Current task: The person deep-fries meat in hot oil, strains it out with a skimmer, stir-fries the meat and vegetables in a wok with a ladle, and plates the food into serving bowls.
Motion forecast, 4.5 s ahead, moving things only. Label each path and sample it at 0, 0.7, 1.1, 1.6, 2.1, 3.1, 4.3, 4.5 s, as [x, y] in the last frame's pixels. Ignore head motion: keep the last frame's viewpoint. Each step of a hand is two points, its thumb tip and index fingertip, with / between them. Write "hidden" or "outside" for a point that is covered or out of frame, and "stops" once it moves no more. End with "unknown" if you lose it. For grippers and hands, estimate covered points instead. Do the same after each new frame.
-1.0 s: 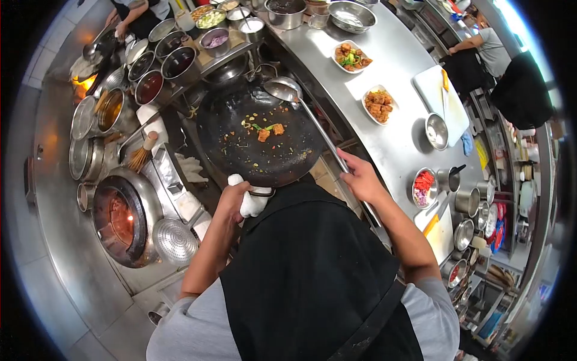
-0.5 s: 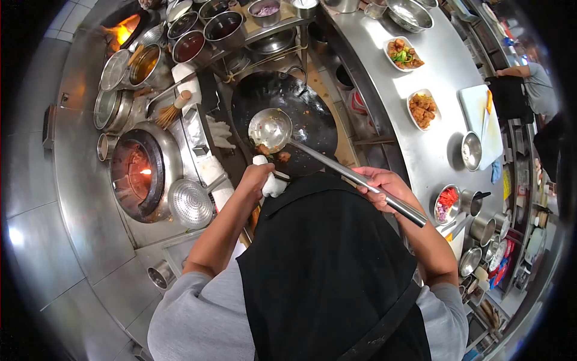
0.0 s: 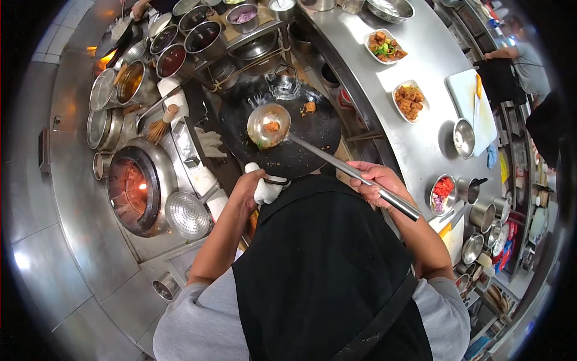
large black wok: [280, 125] [278, 120] [276, 121] [282, 109] [276, 99] [249, 66] [272, 105] [283, 96]
long-handled steel ladle: [321, 154] [313, 156] [398, 150] [432, 161] [350, 136] [385, 65] [421, 90] [420, 99]
white folded cloth: [265, 186] [278, 171] [258, 180] [257, 169] [234, 182] [264, 172] stops
left hand: [269, 172]/[270, 172] [277, 156]/[276, 158] [258, 166]/[263, 165] [260, 157]/[265, 153] [237, 165]/[254, 153] [260, 157]/[262, 148] [259, 158]/[264, 152] [264, 156]/[270, 149]
right hand: [365, 174]/[346, 165] [364, 176]/[343, 168] [438, 227]/[426, 198] [417, 212]/[431, 191] [371, 221]/[378, 192] [396, 158]/[402, 117] [407, 143]/[420, 119] [410, 175]/[423, 143]

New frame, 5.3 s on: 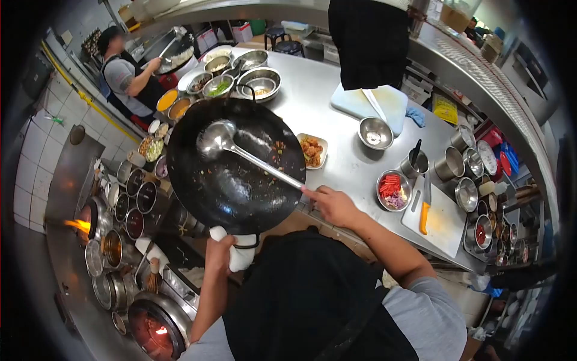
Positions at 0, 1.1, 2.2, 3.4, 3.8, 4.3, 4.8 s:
large black wok: [236, 166] [241, 120] [240, 105] [157, 340] [153, 337] stops
long-handled steel ladle: [263, 165] [282, 138] [332, 174] [141, 243] [93, 293] [95, 275] [90, 275]
white folded cloth: [238, 252] [225, 198] [234, 172] [178, 329] [169, 326] [170, 289] hidden
left hand: [233, 238]/[235, 225] [223, 185]/[229, 177] [231, 158]/[233, 157] [171, 333]/[169, 329] [164, 332]/[164, 328] [173, 284]/[171, 294] [109, 300]/[110, 302]
right hand: [321, 206]/[305, 189] [319, 196]/[312, 175] [363, 231]/[360, 215] [189, 240]/[177, 236] [110, 280]/[100, 279] [91, 274]/[93, 277] [80, 252]/[84, 259]

